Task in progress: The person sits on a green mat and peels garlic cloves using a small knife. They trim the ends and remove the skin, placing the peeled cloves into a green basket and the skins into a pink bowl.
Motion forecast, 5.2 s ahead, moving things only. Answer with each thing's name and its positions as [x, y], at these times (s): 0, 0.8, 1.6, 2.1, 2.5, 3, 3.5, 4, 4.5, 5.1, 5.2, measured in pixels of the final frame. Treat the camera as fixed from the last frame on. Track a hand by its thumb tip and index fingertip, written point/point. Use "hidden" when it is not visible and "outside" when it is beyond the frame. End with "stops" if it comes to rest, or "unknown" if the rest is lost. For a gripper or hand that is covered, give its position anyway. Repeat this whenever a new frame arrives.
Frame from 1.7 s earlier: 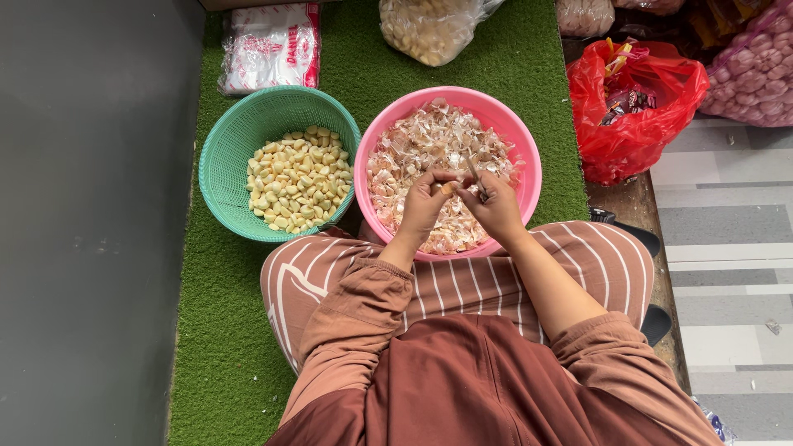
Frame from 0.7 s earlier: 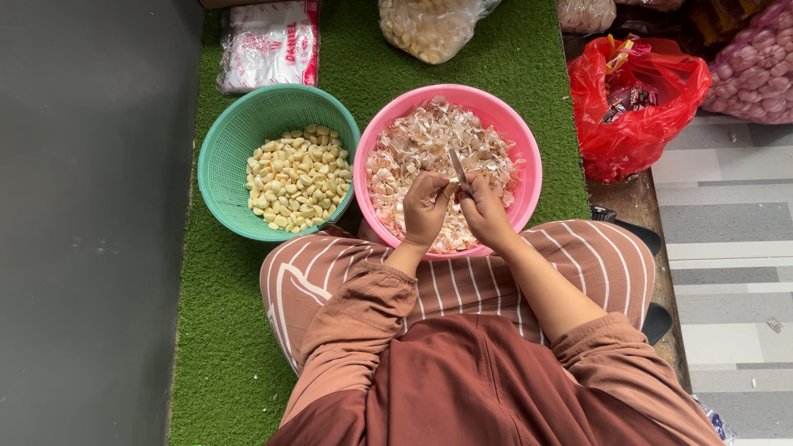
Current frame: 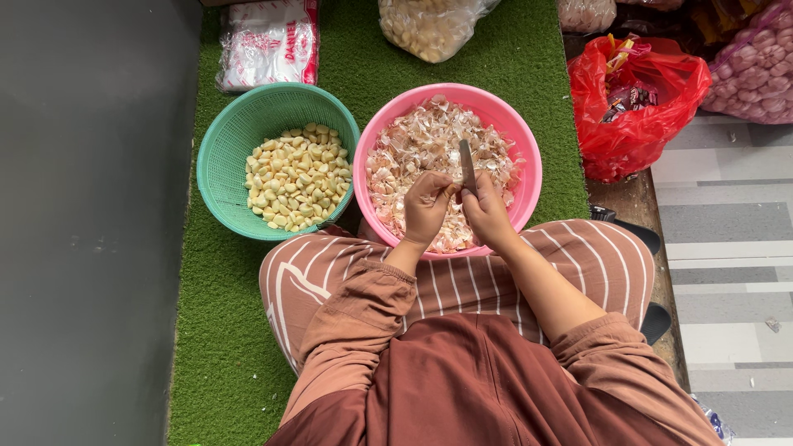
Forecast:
left hand: [457, 186]/[451, 184] [458, 184]/[458, 182] [444, 177]/[447, 169] [451, 182]/[454, 173] [452, 182]/[454, 173] [452, 182]/[455, 170] [453, 184]/[457, 173] [453, 180]/[457, 172] [451, 184]/[448, 169] stops

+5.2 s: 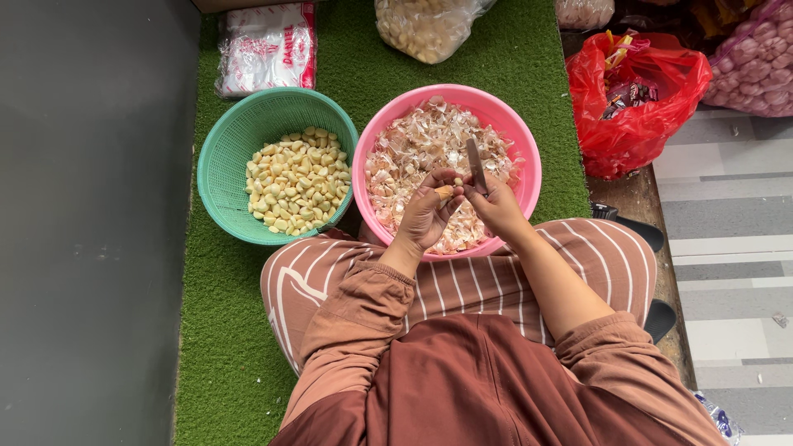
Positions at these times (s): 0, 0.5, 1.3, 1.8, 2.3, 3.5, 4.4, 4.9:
small knife: [477, 170] [483, 173] [459, 180] [456, 179] [465, 175] [452, 183] [476, 176] [464, 182]

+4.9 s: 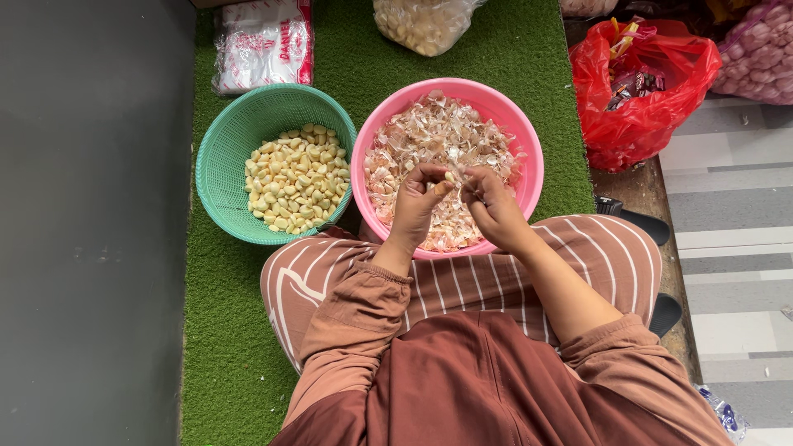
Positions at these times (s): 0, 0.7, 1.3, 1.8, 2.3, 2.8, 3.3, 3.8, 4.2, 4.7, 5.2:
small knife: [463, 180] [461, 184] [460, 183] [459, 179] [453, 180] [451, 177] [464, 166] [485, 183] [477, 179] [477, 162] [475, 172]
garlic clove: hidden hidden hidden hidden hidden hidden hidden hidden hidden [443, 170] [450, 187]
left hand: [450, 185]/[444, 171] [452, 184]/[447, 176] [449, 184]/[445, 173] [448, 179]/[446, 170] [449, 181]/[449, 168] [451, 182]/[449, 174] [440, 173]/[440, 165] [347, 147]/[352, 147] [334, 149]/[334, 141] [441, 173]/[442, 162] [447, 187]/[447, 182]
right hand: [470, 199]/[463, 172] [465, 200]/[462, 183] [468, 201]/[463, 170] [466, 197]/[464, 178] [466, 202]/[465, 167] [465, 201]/[460, 176] [473, 195]/[467, 163] [464, 181]/[477, 186] [466, 182]/[467, 176] [462, 187]/[465, 160] [455, 198]/[457, 182]

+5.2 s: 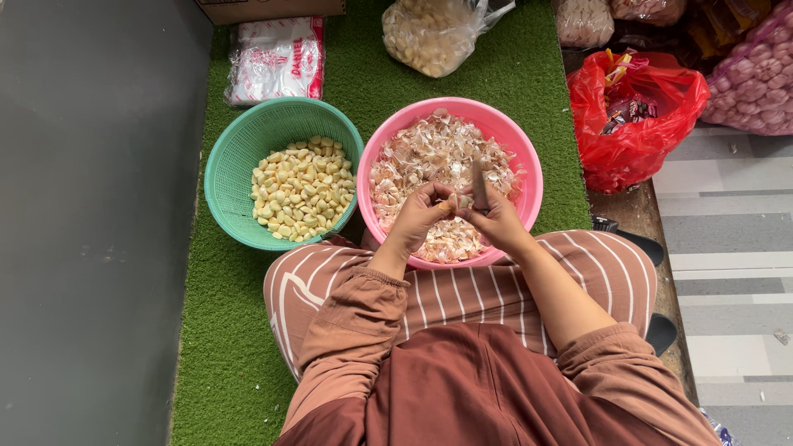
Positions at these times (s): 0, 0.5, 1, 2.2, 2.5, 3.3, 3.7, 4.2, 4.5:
small knife: [480, 187] [489, 177] [479, 197] [468, 185] [470, 186] [466, 188] [473, 185] [470, 194] [465, 197]
left hand: [452, 201]/[452, 196] [437, 193]/[440, 184] [458, 192]/[457, 189] [459, 199]/[456, 196] [461, 201]/[458, 198] [460, 198]/[458, 193] [464, 201]/[463, 197] [457, 195]/[462, 187] [463, 205]/[463, 196]
right hand: [460, 212]/[462, 196] [468, 198]/[470, 190] [466, 204]/[471, 193] stops

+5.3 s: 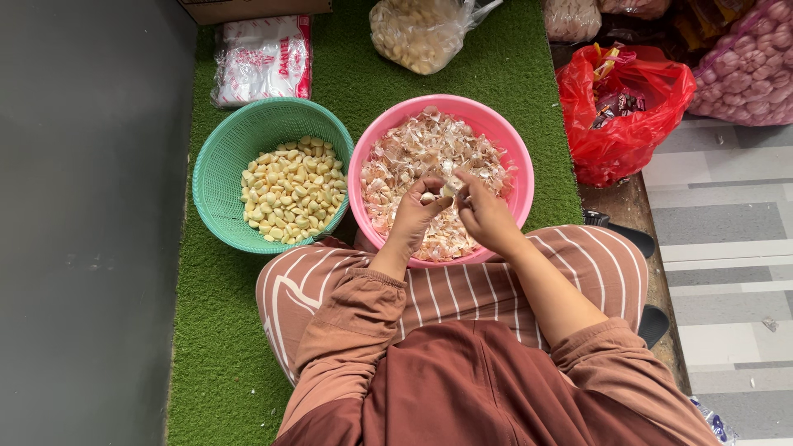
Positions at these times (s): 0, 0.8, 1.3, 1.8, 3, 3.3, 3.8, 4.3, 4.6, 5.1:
left hand: [449, 201]/[443, 184] [445, 196]/[441, 186] [447, 195]/[445, 184] [450, 194]/[451, 184] [445, 194]/[440, 185] [444, 189]/[443, 182] [434, 186]/[434, 177] [437, 192]/[435, 176] [437, 192]/[434, 177] [449, 190]/[451, 175]
right hand: [464, 209]/[459, 172] [471, 191]/[471, 177] [463, 209]/[456, 181] [462, 201]/[460, 181] [461, 207]/[452, 182] [463, 202]/[455, 180] [453, 201]/[461, 199] [459, 210]/[455, 180] [460, 209]/[455, 186] [465, 202]/[461, 188]

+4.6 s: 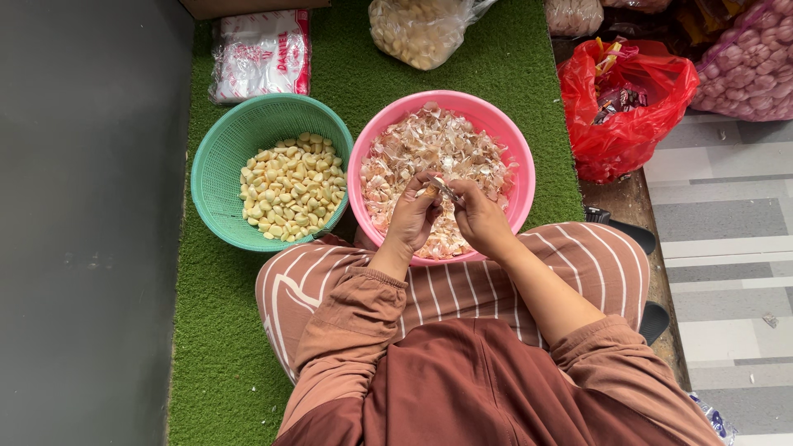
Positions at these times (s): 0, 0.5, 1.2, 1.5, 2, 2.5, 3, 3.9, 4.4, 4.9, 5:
small knife: [447, 191] [455, 188] [446, 193] [440, 189] [472, 168] [443, 191] [445, 184] [462, 180] [452, 188] [470, 179] [471, 179]
garlic clove: [437, 183] [446, 184] [436, 181] [437, 182] [454, 195] [438, 180] [440, 180] [443, 184] stops
left hand: [437, 191]/[434, 177] [449, 189]/[451, 174] [437, 191]/[438, 172] [439, 190]/[440, 174] [451, 199]/[458, 184] [435, 186]/[437, 174] [439, 187]/[439, 175] [445, 190]/[443, 181] [444, 191]/[440, 184] [447, 196]/[450, 183] [445, 194]/[448, 180]
right hand: [460, 209]/[455, 186] [465, 202]/[461, 188] [460, 211]/[453, 177] [459, 209]/[452, 184] [483, 186]/[480, 165] [461, 210]/[454, 173] [463, 205]/[455, 174] [472, 203]/[462, 170] [464, 206]/[458, 187] [466, 190]/[463, 181] [461, 193]/[465, 190]

